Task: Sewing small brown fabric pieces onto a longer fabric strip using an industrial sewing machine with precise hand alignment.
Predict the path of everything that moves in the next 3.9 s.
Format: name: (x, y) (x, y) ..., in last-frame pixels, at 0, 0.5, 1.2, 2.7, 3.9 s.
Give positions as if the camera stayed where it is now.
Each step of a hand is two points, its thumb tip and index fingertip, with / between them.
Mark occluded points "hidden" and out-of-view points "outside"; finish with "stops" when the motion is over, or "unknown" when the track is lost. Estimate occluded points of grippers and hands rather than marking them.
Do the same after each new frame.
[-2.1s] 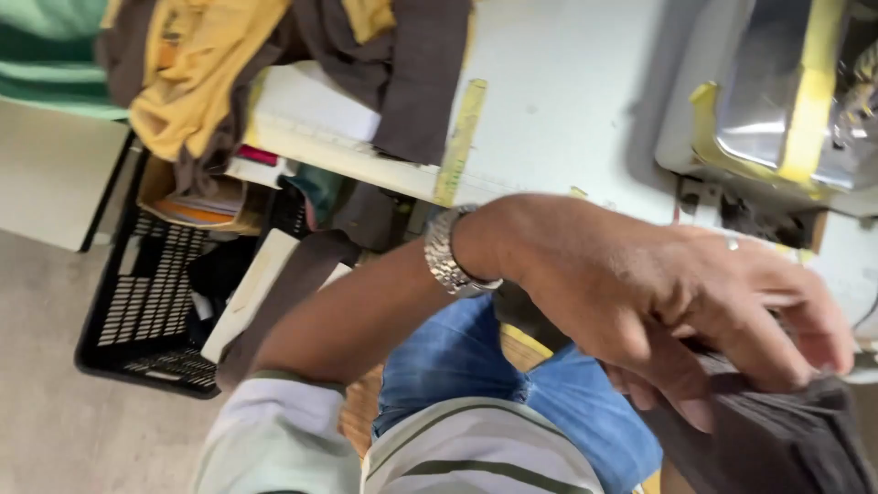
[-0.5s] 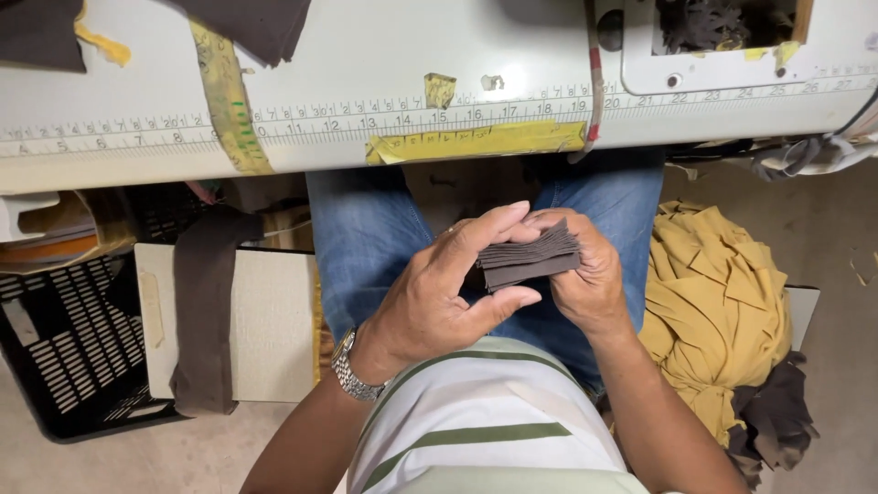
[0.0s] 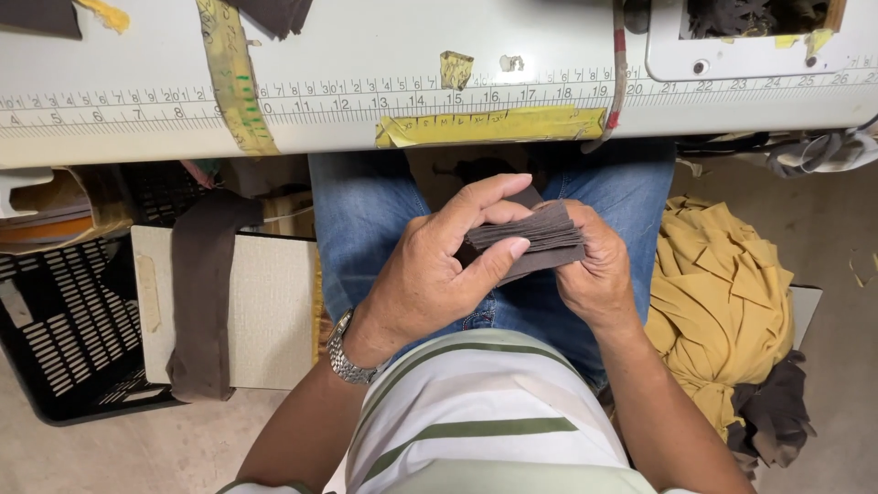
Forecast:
left hand: (520, 248)/(523, 178) (512, 247)/(522, 189) (523, 262)/(524, 196) (510, 255)/(528, 206) (512, 255)/(511, 185)

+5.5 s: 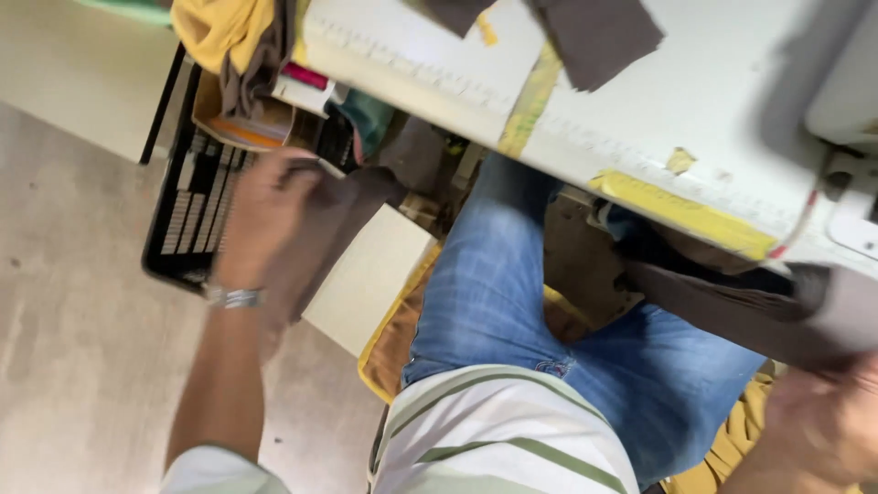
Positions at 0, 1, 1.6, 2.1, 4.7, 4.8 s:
stack of long brown fabric strips: hidden (743, 281) outside (595, 82) (539, 84) (545, 85)
small bunch of brown fabric strips: (327, 233) (423, 181) stops
dark-handled scissors: hidden hidden hidden hidden outside (753, 451)
left hand: (319, 188)/(319, 168) (757, 324)/(869, 243) outside unknown

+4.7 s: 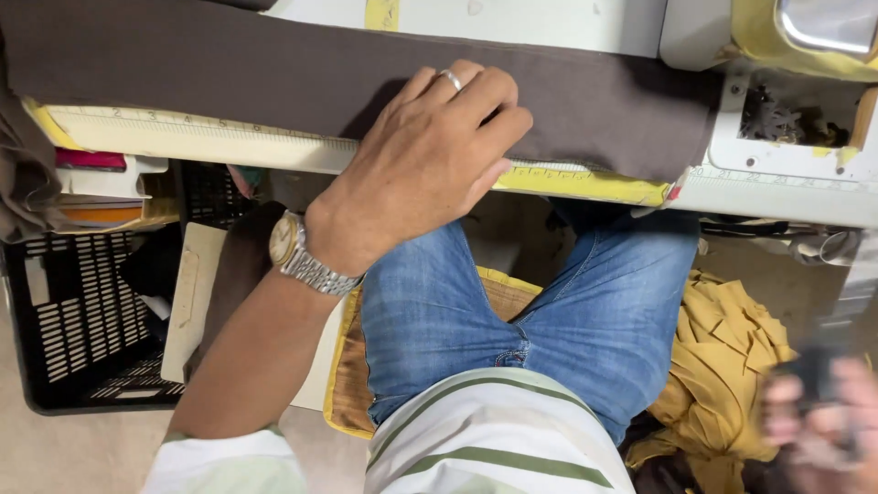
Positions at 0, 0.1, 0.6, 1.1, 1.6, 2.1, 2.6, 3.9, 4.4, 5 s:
stack of long brown fabric strips: (357, 85) (366, 83) (348, 82) (343, 82) (345, 79) (358, 86) (364, 81) (337, 83) stops
dark-handled scissors: (827, 360) (692, 358) (537, 283) (548, 235) (523, 219) (530, 209) (531, 202) (535, 194) (535, 193) (532, 184)
left hand: (496, 153)/(504, 136) (505, 146)/(508, 131) (511, 124)/(508, 132) (510, 133)/(510, 130) (504, 135)/(509, 129) (504, 141)/(519, 129) (498, 121)/(517, 146) (526, 104)/(518, 110) (520, 110)/(517, 122) (515, 121)/(513, 132)
right hand: (821, 380)/(804, 329) (715, 404)/(687, 339) (555, 363)/(509, 305) (556, 311)/(519, 251) (515, 285)/(502, 224) (507, 270)/(493, 235) (498, 256)/(498, 223) (505, 263)/(499, 210) (517, 271)/(501, 223) (533, 269)/(510, 236)

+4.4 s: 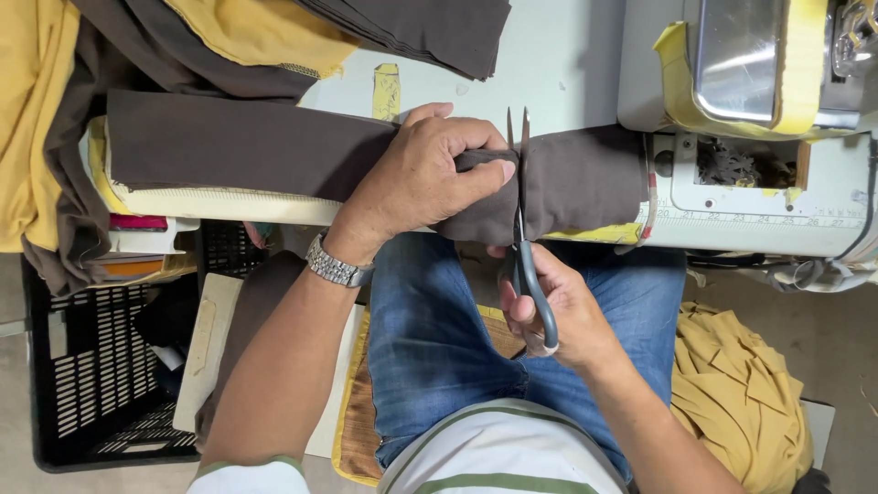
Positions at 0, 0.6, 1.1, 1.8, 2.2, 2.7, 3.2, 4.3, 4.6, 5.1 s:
stack of long brown fabric strips: (350, 155) (351, 155) (364, 156) (381, 177) (382, 183) (387, 170) (424, 174) (593, 191) (617, 184) (583, 180)
dark-handled scissors: (521, 236) (518, 228) (545, 236) outside outside outside stops
left hand: (504, 168)/(502, 178) (500, 177)/(499, 185) (493, 173)/(487, 168) (472, 161)/(467, 152) (475, 160)/(471, 153) (478, 161)/(470, 157) (465, 162)/(462, 158) (575, 187)/(584, 157) (569, 176)/(571, 155) (705, 213)/(692, 209)
right hand: (509, 305)/(494, 263) (523, 302)/(504, 274) (521, 315)/(512, 250) outside outside (874, 233)/outside (602, 193)/(602, 169) (669, 198)/(674, 190) (693, 197)/(700, 186) (754, 275)/(759, 259)

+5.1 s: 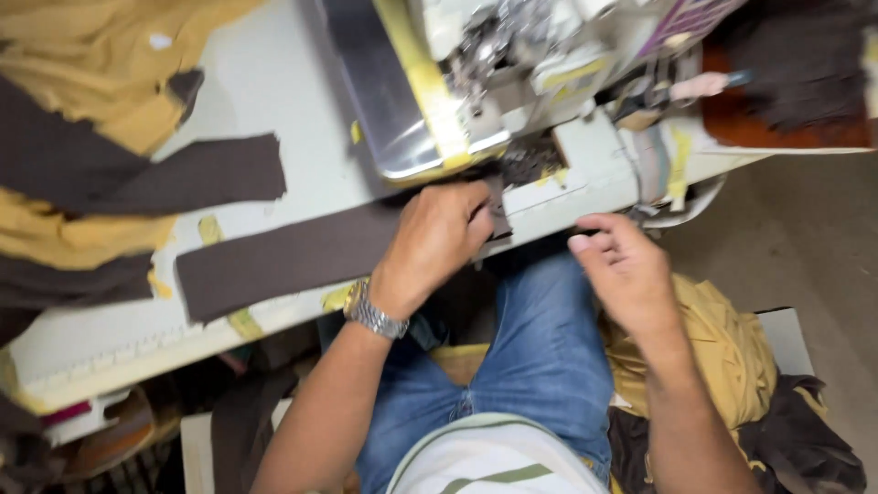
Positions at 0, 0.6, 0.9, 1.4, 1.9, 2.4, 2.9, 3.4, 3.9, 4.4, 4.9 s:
single brown fabric strip: (350, 247) (336, 249) (374, 232) (404, 262) (453, 282) (455, 283) (469, 148) (414, 54) (273, 140) (323, 382) (333, 379)
left hand: (488, 217)/(479, 217) (478, 223)/(481, 210) (260, 283)/(252, 218) (303, 261)/(320, 253) (467, 246)/(462, 259) (463, 254)/(454, 236) (453, 115)/(462, 108) (403, 19)/(398, 26) (261, 103)/(262, 124) (420, 338)/(427, 325) (489, 209)/(491, 207)
right hand: (575, 242)/(577, 225) (490, 211)/(486, 221) (506, 181)/(511, 204) (486, 232)/(482, 229) (495, 256)/(484, 247) (494, 248)/(479, 250) (504, 147)/(516, 133) (490, 115)/(511, 126) (571, 190)/(575, 187) (531, 196)/(527, 189) (567, 198)/(556, 199)

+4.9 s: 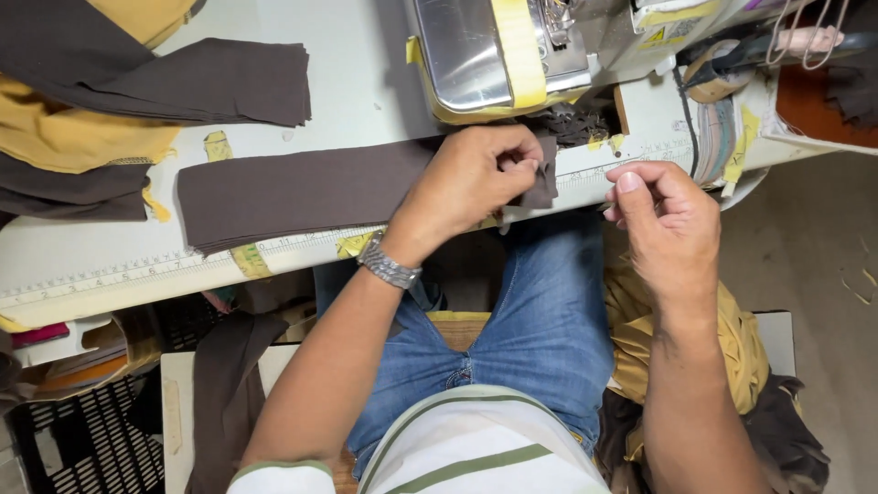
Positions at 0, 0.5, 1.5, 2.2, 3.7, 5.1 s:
single brown fabric strip: (377, 182) (423, 172) (493, 252) (531, 185) (334, 356) hidden
left hand: (536, 174)/(537, 173) (345, 201)/(351, 133) (517, 217)/(494, 225) (539, 126)/(540, 114) (347, 296)/(351, 301) (499, 171)/(508, 167)
right hand: (623, 173)/(610, 173) (564, 140)/(570, 175) (522, 220)/(509, 215) (566, 144)/(563, 134) (614, 184)/(623, 188) (582, 154)/(572, 158)

